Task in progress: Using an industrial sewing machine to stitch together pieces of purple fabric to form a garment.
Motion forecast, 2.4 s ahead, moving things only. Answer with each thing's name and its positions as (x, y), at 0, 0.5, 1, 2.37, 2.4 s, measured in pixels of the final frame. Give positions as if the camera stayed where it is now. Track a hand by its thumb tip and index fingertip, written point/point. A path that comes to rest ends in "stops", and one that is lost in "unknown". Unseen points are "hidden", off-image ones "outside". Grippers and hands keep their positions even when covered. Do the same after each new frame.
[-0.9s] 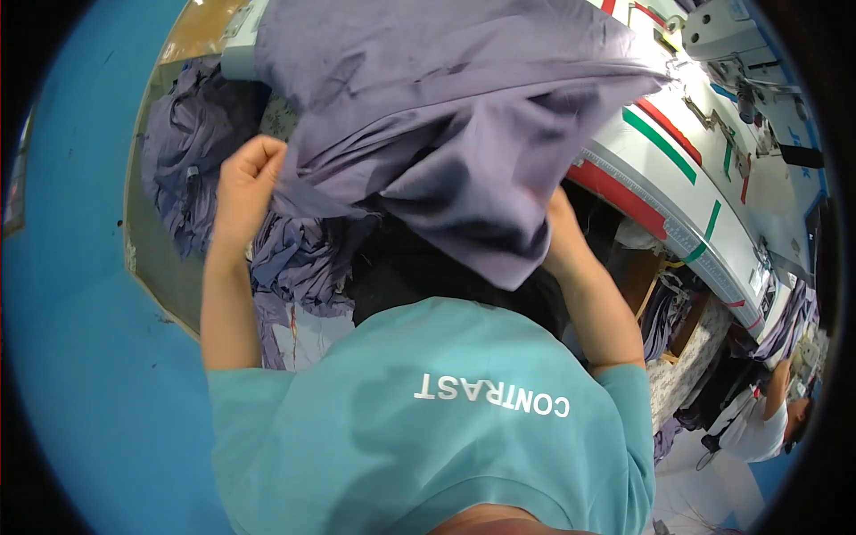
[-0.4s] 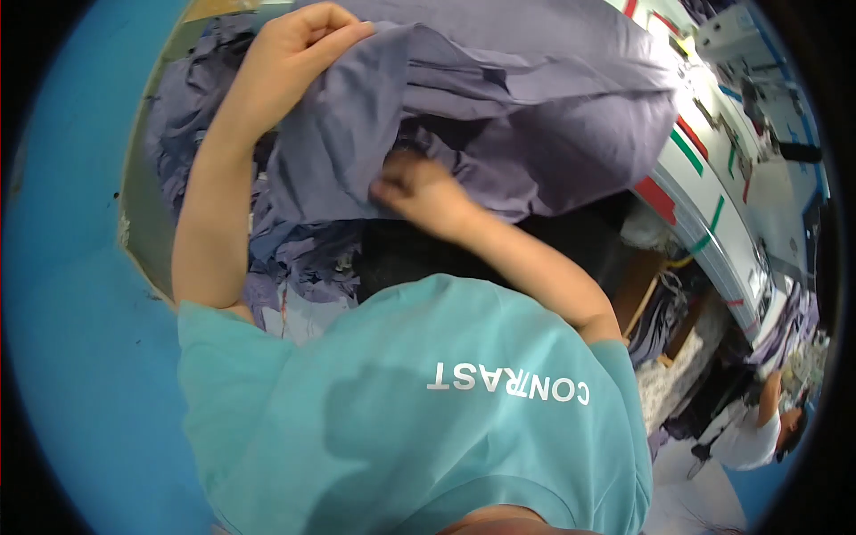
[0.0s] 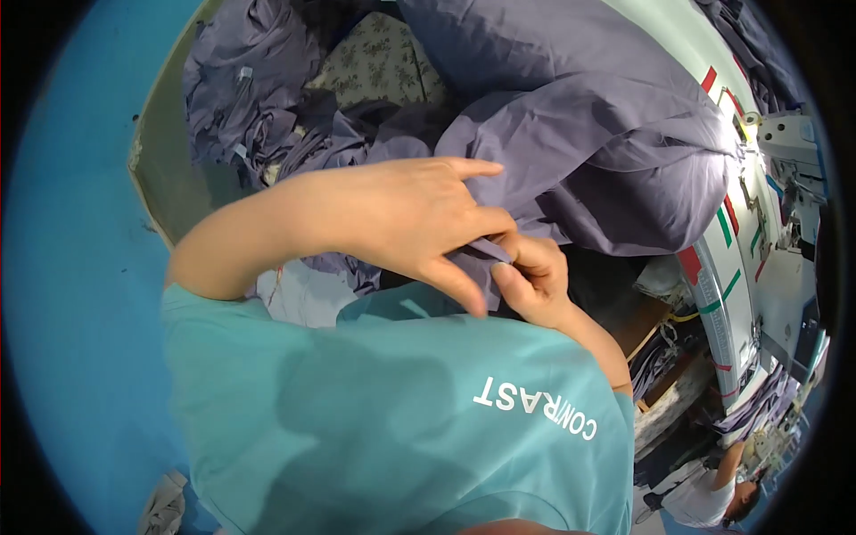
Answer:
large purple fabric piece: (575, 134) (519, 151) (503, 176) (593, 187) (596, 186)
left hand: (464, 283)/(498, 247) (239, 214)/(230, 204) (202, 250)/(192, 244) (589, 122)/(606, 118) (624, 120)/(636, 117)
right hand: (476, 287)/(480, 282) (518, 262)/(526, 213) (535, 273)/(547, 214) (561, 313)/(566, 304) (561, 312)/(566, 304)

